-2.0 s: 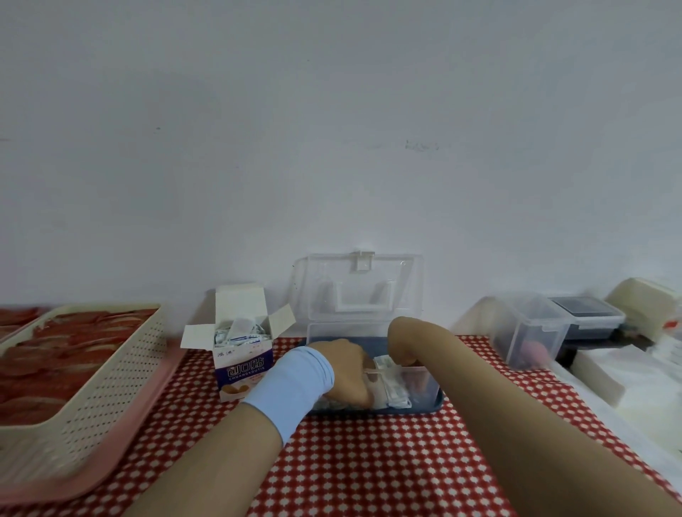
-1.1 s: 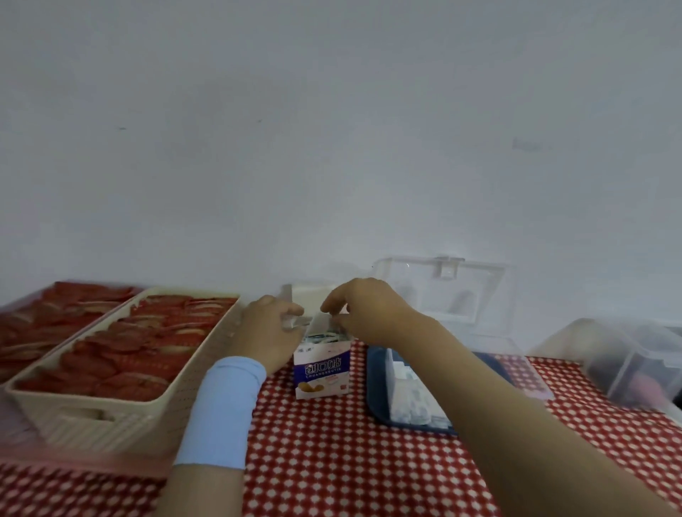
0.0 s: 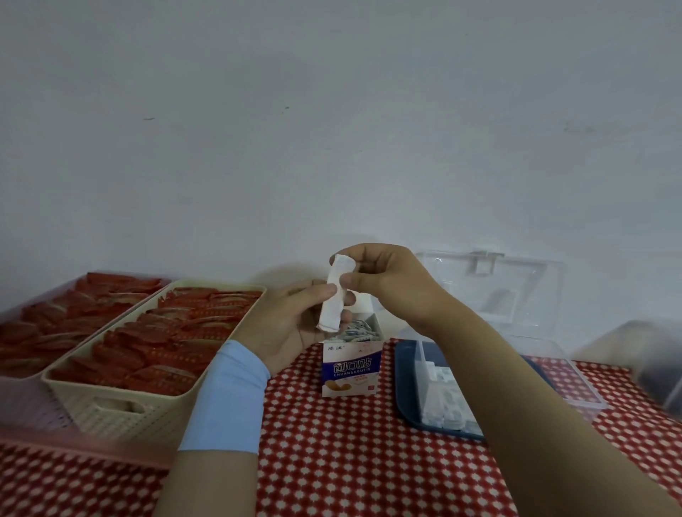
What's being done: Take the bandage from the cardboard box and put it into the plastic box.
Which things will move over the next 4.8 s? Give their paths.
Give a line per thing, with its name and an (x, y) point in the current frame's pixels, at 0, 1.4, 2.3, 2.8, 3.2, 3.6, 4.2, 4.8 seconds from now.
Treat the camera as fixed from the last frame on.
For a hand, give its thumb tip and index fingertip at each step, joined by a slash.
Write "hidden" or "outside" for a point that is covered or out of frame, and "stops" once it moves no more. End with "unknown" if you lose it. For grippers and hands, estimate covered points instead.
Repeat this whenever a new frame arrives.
bunch of white wrapped bandages: (337, 292) (319, 297) (353, 298) (350, 294) (328, 290) (310, 292) (313, 291) (319, 274)
left hand: (334, 289)/(347, 292) (332, 291)/(317, 277) (348, 288)/(370, 292) (346, 288)/(366, 290) (325, 276)/(341, 278) (313, 283)/(318, 287) (322, 283)/(313, 283) (321, 274)/(314, 266)
right hand: (345, 278)/(332, 264) (352, 308)/(344, 305) (346, 273)/(349, 242) (331, 332)/(361, 308) (351, 290)/(346, 289) (337, 325)/(341, 327) (369, 284)/(364, 291) (361, 303)/(357, 296)

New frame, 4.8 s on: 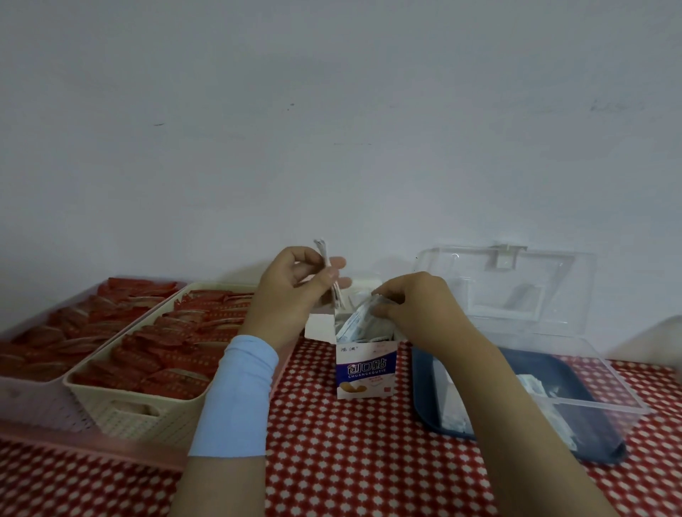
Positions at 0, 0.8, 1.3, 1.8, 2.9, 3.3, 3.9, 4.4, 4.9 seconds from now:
bunch of white wrapped bandages: (329, 274) (332, 287) (362, 299) (356, 290) (471, 308) (516, 328) (569, 369) (593, 340) (578, 408)
left hand: (331, 274)/(324, 266) (340, 279)/(329, 276) (353, 286)/(368, 284) (348, 277)/(367, 278) (463, 295)/(492, 297) (508, 312)/(530, 312) (573, 348)/(599, 357) (580, 346)/(580, 343) (600, 447)/(551, 433)
right hand: (375, 302)/(370, 295) (388, 277)/(383, 278) (370, 274)/(366, 278) (343, 341)/(365, 303) (481, 350)/(478, 326) (521, 388)/(524, 361) (591, 335)/(573, 341) (606, 310)/(600, 320) (571, 374)/(563, 366)

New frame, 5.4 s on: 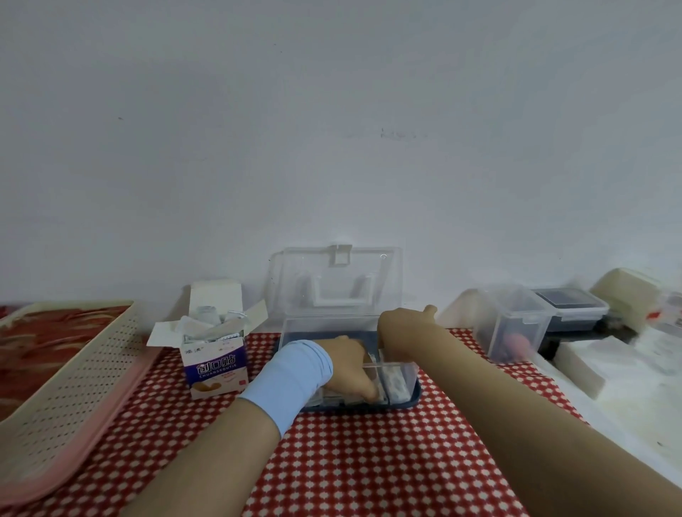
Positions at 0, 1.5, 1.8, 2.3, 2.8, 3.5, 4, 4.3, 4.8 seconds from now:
bunch of white wrapped bandages: hidden hidden hidden (212, 322) (203, 324) (204, 313) (206, 308) (205, 291) (194, 295)
left hand: (375, 397)/(363, 387) (272, 299)/(292, 298) (179, 320)/(196, 302) (194, 315)/(201, 314) (196, 318)/(203, 309) (195, 296)/(200, 287) (192, 308)/(189, 294) (182, 291)/(183, 288) (184, 281)/(188, 274)
right hand: (391, 343)/(391, 338) (338, 292)/(315, 299) (255, 304)/(241, 296) (226, 305)/(227, 308) (245, 274)/(232, 266) (221, 295)/(207, 297) (233, 289)/(226, 285) (226, 284)/(224, 281) (214, 288)/(210, 287)

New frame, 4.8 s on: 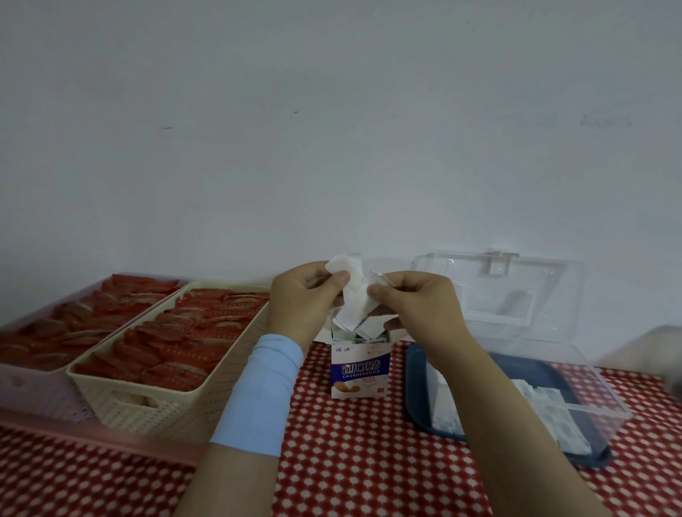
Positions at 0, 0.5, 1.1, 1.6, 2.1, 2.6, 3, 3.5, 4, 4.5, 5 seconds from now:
bunch of white wrapped bandages: (353, 292) (363, 299) (362, 301) (315, 285) (308, 286) (346, 286) (337, 301) (336, 306) (308, 290) (347, 311) (348, 303)
left hand: (343, 277)/(349, 270) (361, 281)/(366, 279) (367, 276)/(381, 289) (315, 261)/(322, 268) (307, 266)/(313, 274) (333, 268)/(349, 271) (332, 281)/(347, 284) (331, 283)/(347, 286) (303, 274)/(313, 276) (346, 289)/(363, 295) (348, 287)/(363, 297)
right hand: (373, 287)/(370, 286) (374, 285)/(371, 257) (368, 279)/(358, 275) (391, 329)/(353, 314) (397, 280)/(387, 282) (358, 266)/(349, 265) (344, 279)/(343, 279) (344, 278)/(346, 259) (359, 282)/(360, 294) (346, 290)/(364, 262) (330, 349)/(353, 317)

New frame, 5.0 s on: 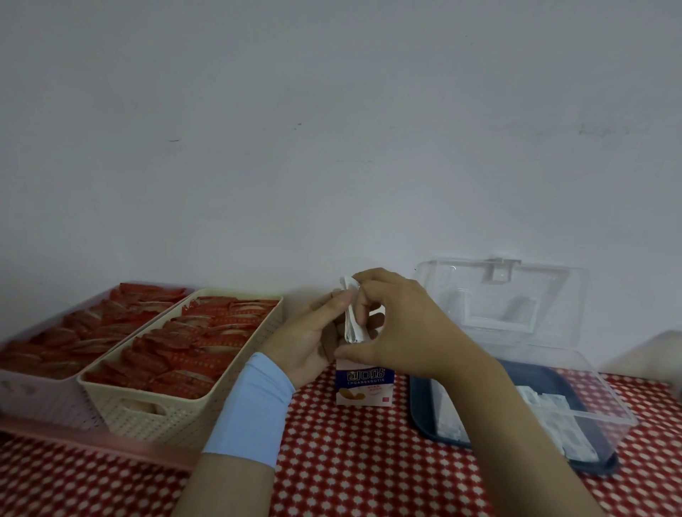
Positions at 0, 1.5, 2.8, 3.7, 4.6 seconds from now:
bunch of white wrapped bandages: (353, 311) (470, 318) (484, 402) hidden hidden
left hand: (352, 295)/(368, 305) (467, 327)/(464, 326) (475, 414)/(440, 415) (390, 293)/(410, 300) (365, 325)/(374, 322)
right hand: (335, 356)/(358, 325) (479, 313)/(472, 310) (483, 392)/(494, 381) (460, 298)/(441, 298) (379, 308)/(383, 314)

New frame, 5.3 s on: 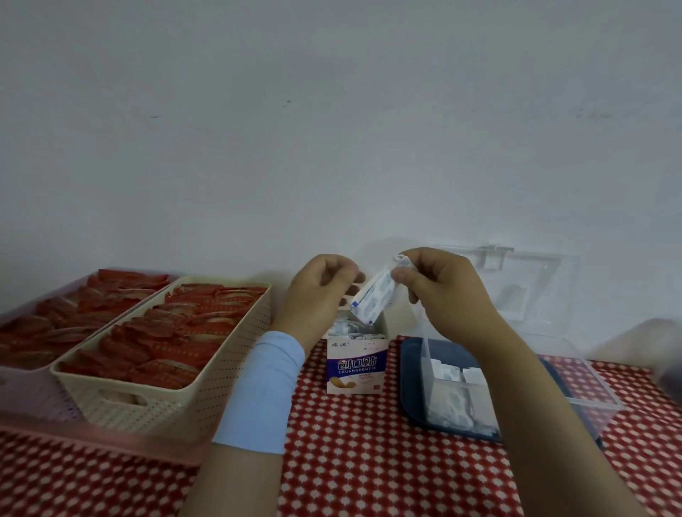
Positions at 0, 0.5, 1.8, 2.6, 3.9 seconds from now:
bunch of white wrapped bandages: (378, 291) (377, 303) (396, 323) (409, 323) (473, 357)
left hand: (351, 266)/(357, 270) (382, 281)/(396, 286) (396, 313)/(414, 315) (418, 318)/(425, 323) (463, 378)/(463, 362)
right hand: (399, 267)/(392, 276) (386, 275)/(382, 252) (408, 298)/(399, 300) (423, 299)/(413, 300) (480, 343)/(498, 351)

